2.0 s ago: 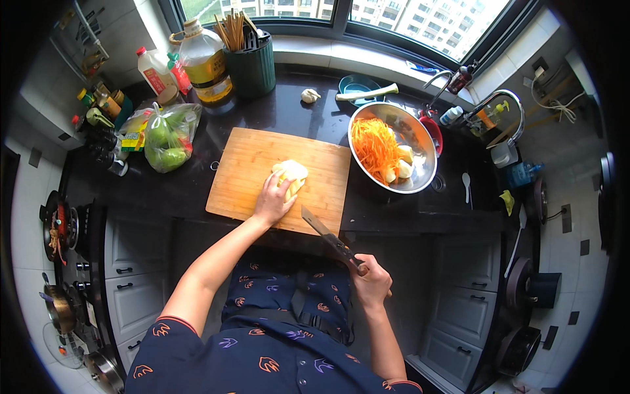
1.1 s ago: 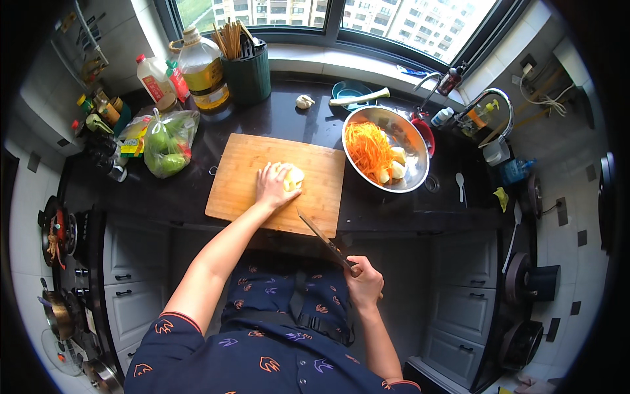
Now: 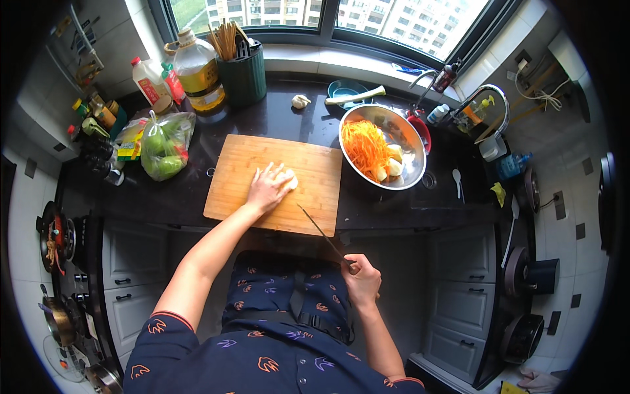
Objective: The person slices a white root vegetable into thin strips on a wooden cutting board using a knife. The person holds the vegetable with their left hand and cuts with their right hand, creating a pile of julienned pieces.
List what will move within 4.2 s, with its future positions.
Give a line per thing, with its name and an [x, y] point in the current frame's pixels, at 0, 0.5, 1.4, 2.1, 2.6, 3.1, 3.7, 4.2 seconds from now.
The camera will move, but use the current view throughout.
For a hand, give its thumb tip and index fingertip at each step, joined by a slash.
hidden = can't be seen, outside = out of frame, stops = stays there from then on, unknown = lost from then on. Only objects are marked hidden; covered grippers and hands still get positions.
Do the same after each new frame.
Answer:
sliced pale potato: [285, 180] [283, 183] [276, 187] [273, 183] [274, 183] [272, 183] stops
left hand: [290, 191]/[291, 175] [287, 195]/[295, 170] [286, 195]/[289, 172] [281, 190]/[278, 176] [280, 192]/[276, 172] [278, 196]/[274, 176] [271, 198]/[271, 177] [271, 194]/[267, 173]

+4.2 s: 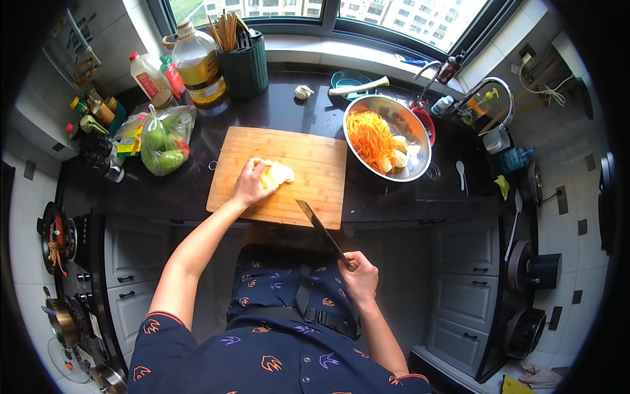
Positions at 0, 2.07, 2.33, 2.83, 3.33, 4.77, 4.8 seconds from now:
kitchen cleaver: [324, 232] [315, 178] [313, 177] [311, 180] [308, 182] [316, 178] [315, 179]
sliced pale potato: [273, 175] [269, 179] [268, 178] [269, 177] [267, 177] [257, 180] [257, 180]
left hand: [275, 186]/[270, 165] [261, 205]/[259, 173] [259, 201]/[255, 172] [263, 199]/[256, 167] [253, 201]/[248, 174] [286, 188]/[290, 169] [286, 188]/[291, 167]
right hand: [341, 261]/[345, 256] [330, 199]/[332, 196] [327, 198]/[328, 199] unknown

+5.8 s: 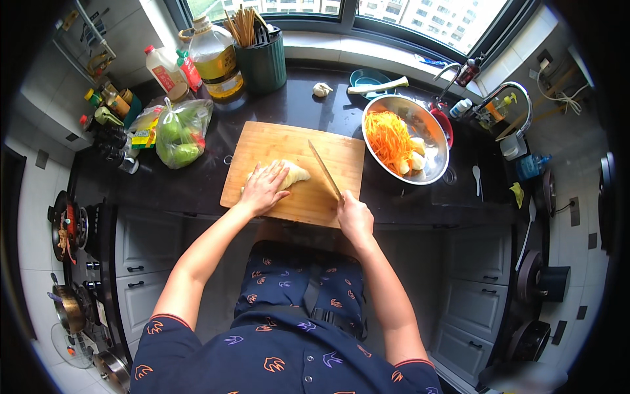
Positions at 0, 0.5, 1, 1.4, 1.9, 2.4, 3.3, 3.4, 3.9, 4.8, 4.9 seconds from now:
sliced pale potato: [282, 175] [283, 176] [275, 179] [275, 179] [277, 178] [271, 182] stops
left hand: [288, 194]/[287, 166] [280, 193]/[278, 165] [256, 200]/[250, 167] [250, 203]/[254, 176] [255, 204]/[255, 177] [308, 184]/[293, 152] [309, 181]/[300, 163] [307, 182]/[298, 163] [299, 183]/[289, 161] [297, 191]/[290, 163] [298, 189]/[290, 163]

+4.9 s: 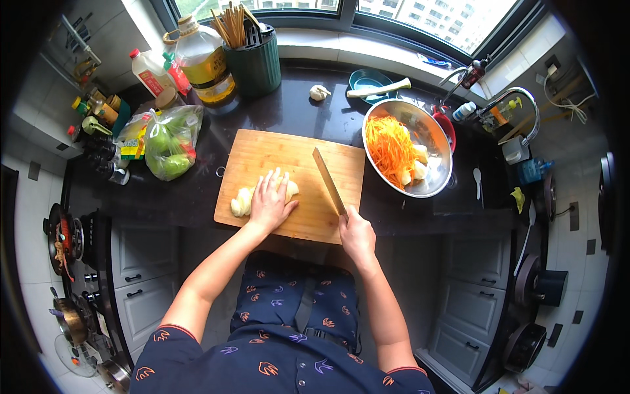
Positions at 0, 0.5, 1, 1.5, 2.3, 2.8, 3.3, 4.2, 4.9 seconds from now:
kitchen cleaver: [333, 188] [331, 188] [332, 188] [327, 191] [300, 200] stops
left hand: [295, 201]/[286, 174] [295, 196]/[295, 181] [294, 198]/[289, 174] [290, 200]/[293, 191] [283, 201]/[287, 195] [283, 200]/[286, 193] stops
right hand: [342, 216]/[346, 215] [341, 216]/[345, 215] [341, 215]/[345, 214] [339, 215]/[341, 214] [323, 224]/[321, 217] [319, 225]/[318, 220] stops

